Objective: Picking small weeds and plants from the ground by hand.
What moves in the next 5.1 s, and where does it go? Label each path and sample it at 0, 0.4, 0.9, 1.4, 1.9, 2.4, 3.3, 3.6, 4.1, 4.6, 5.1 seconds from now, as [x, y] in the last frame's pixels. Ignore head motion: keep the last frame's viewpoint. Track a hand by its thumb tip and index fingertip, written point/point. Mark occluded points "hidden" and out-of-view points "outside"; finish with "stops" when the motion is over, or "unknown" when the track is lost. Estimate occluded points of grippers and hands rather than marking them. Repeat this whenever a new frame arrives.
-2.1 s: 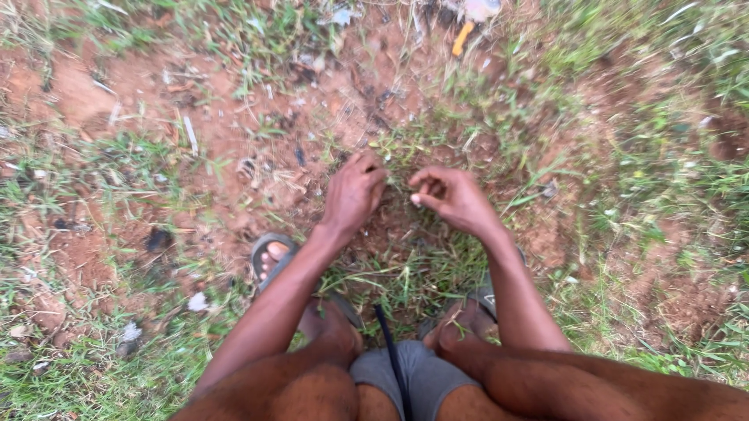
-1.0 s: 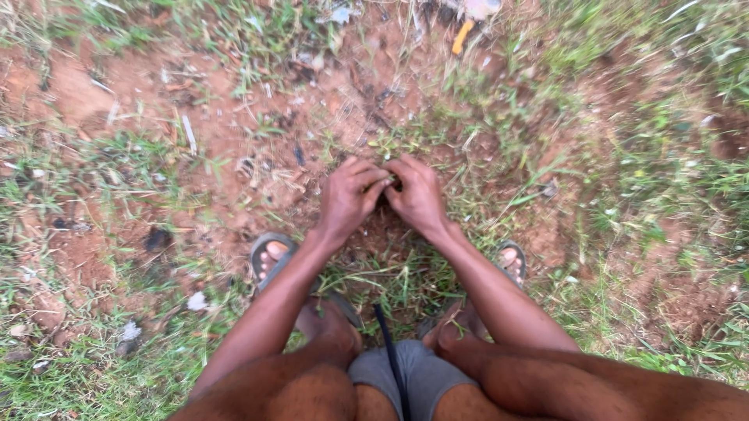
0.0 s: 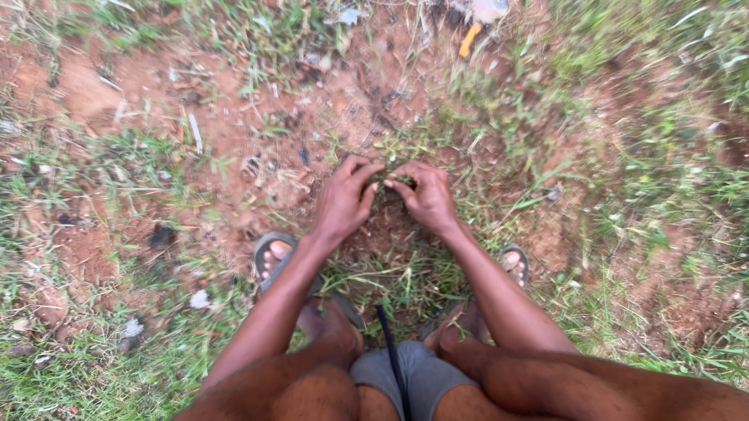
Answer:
left hand: [373, 186]/[379, 171] [371, 186]/[381, 172] [368, 183]/[379, 171] [370, 183]/[380, 173] [372, 183]/[382, 177] [363, 176]/[373, 168] [362, 175]/[369, 168] [362, 176]/[374, 166] [365, 172]/[370, 165] [369, 179]/[374, 155] [361, 171]/[369, 164]
right hand: [390, 181]/[389, 178] [393, 183]/[392, 179] [398, 185]/[397, 182] [397, 184]/[399, 182] [401, 184]/[403, 186] [410, 183]/[411, 184] [426, 192]/[431, 164] [420, 179]/[422, 157] [424, 176]/[423, 164] [403, 189]/[399, 175] [405, 189]/[402, 175]

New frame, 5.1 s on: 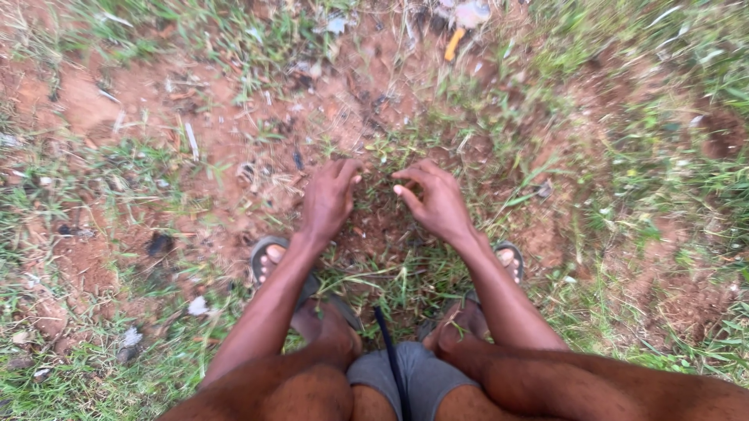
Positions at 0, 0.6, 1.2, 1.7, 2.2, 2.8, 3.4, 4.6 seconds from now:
left hand: [355, 177]/[362, 170] [347, 163]/[348, 165] [367, 218]/[370, 216] [358, 222]/[360, 192] [354, 200]/[360, 198] [381, 184]/[373, 161] [386, 182]/[384, 160] [391, 169]/[391, 169]
right hand: [398, 193]/[396, 180] [400, 190]/[397, 179] [402, 188]/[399, 178] [396, 192]/[393, 181] [382, 209]/[376, 199] [410, 176]/[410, 161] [403, 169]/[401, 164] [403, 179]/[399, 173]

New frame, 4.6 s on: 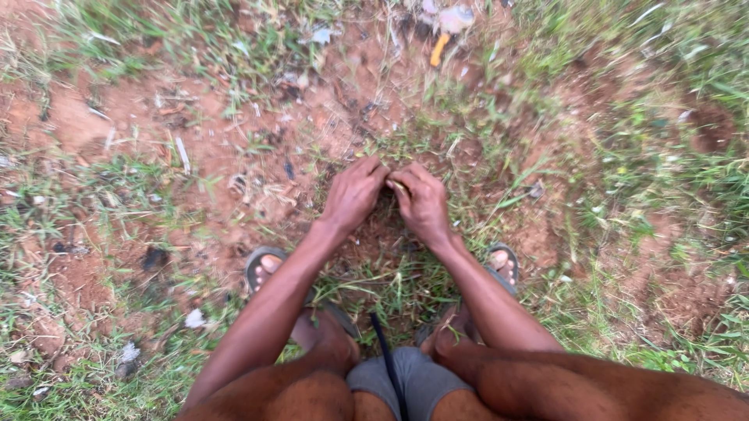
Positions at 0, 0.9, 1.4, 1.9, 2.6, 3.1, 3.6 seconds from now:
small leafy green weed tuft: [386, 181] [379, 180] [377, 183] [377, 180] [382, 183] [401, 177] [378, 247]
left hand: [380, 173]/[380, 173] [374, 185]/[374, 180] [373, 184]/[374, 179] [377, 184]/[379, 179] [383, 189]/[384, 184] [377, 182]/[377, 168] [354, 173]/[359, 155]
right hand: [393, 183]/[389, 177] [396, 180]/[394, 169] [376, 198]/[376, 183] [387, 182]/[378, 183] [393, 190]/[387, 185] [409, 184]/[407, 181] [400, 251]/[404, 251]

